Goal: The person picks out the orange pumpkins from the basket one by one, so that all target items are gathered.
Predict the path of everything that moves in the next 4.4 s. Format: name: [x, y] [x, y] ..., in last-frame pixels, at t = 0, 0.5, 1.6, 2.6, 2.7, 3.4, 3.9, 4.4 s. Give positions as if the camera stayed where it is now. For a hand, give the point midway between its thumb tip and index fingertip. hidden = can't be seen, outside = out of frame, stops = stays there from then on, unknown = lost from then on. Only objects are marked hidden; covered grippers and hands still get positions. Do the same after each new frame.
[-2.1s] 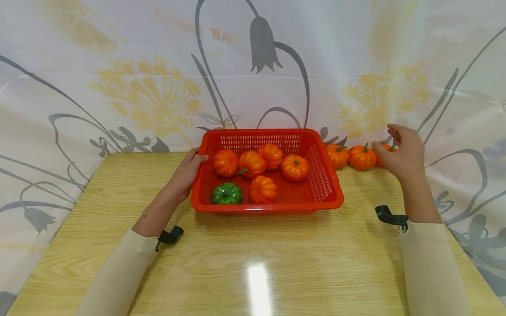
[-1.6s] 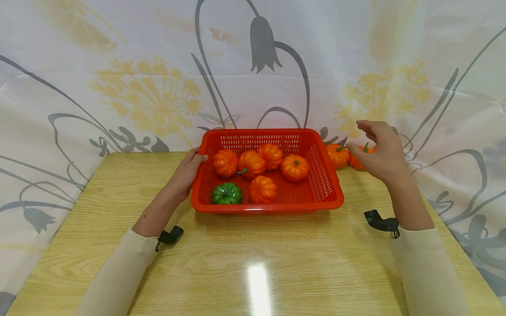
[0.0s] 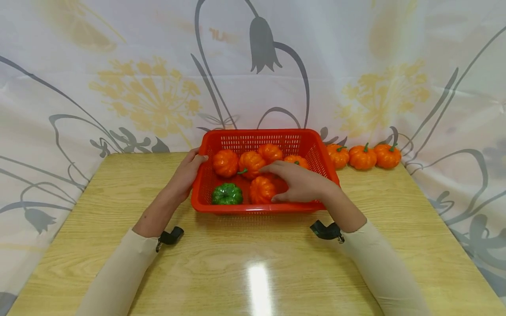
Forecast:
small orange pumpkin: [263, 190] [262, 190] [272, 181] [288, 176] [291, 176] [317, 176] [331, 170] [344, 167]
right hand: [268, 186] [267, 189] [269, 184] [284, 178] [287, 178] [316, 177] [330, 172] [341, 168]

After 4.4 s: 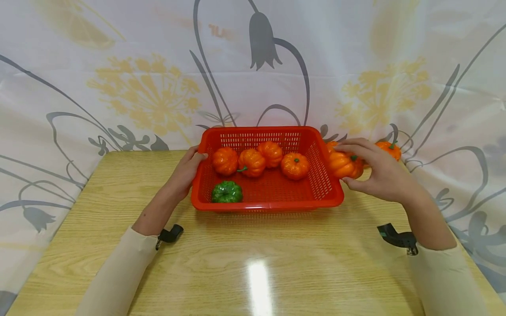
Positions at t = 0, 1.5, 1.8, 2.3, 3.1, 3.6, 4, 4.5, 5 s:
small orange pumpkin: [344, 164] [347, 173] stops
right hand: [341, 165] [342, 175] [341, 177] [340, 177] [342, 175] [347, 162] [332, 158] [315, 161] [305, 161]

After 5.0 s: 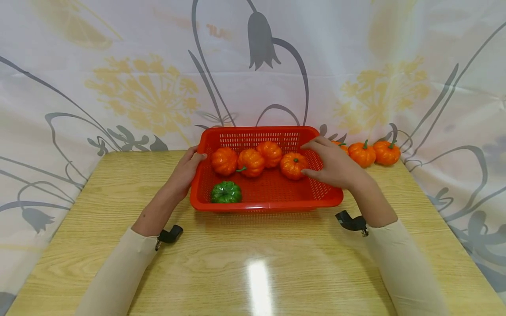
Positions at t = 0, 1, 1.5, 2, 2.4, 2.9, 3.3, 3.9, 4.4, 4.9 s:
small orange pumpkin: [293, 165] [292, 165] [293, 168] [293, 171] [294, 171] [295, 170] [300, 166] [319, 163] [337, 158] [353, 156]
right hand: [304, 161] [295, 166] [294, 167] [292, 171] [293, 170] [294, 171] [301, 168] [320, 166] [340, 160] [353, 159]

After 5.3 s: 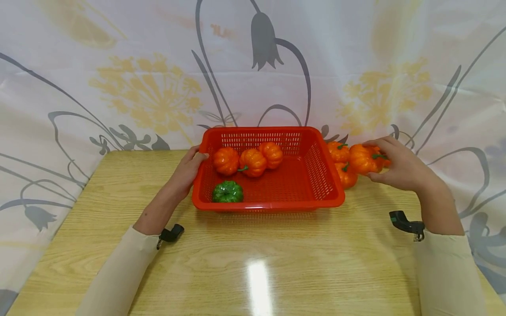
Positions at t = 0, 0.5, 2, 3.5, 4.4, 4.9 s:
small orange pumpkin: [364, 159] [372, 163] [371, 176] stops
right hand: [366, 162] [373, 165] [372, 175] [317, 149] [262, 144] [251, 162]

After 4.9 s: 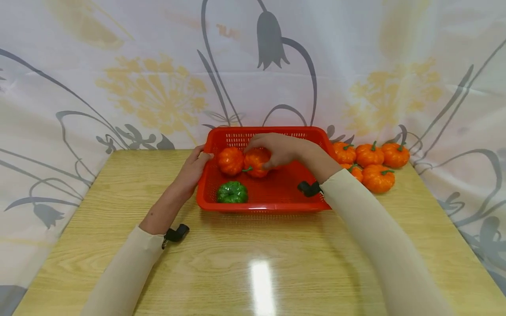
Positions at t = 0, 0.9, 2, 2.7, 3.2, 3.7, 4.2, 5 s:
small orange pumpkin: [257, 162] [257, 163] [257, 160] [267, 155] [281, 153] [303, 152] [328, 153] [371, 158]
right hand: [256, 162] [256, 164] [257, 160] [269, 157] [283, 155] [306, 153] [333, 154] [376, 159]

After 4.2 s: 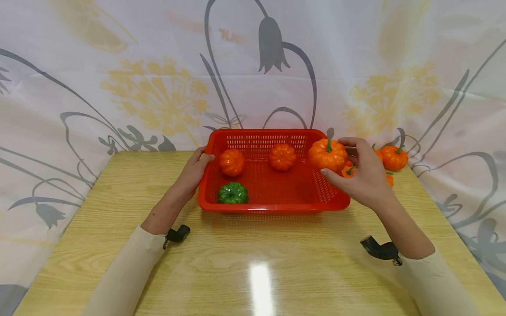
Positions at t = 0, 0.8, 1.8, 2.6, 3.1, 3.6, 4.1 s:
small orange pumpkin: [327, 155] [369, 160] [414, 165] [413, 175] [408, 179] [407, 179] [411, 178]
right hand: [332, 157] [375, 161] [417, 164] [416, 173] [412, 177] [411, 177] [414, 172]

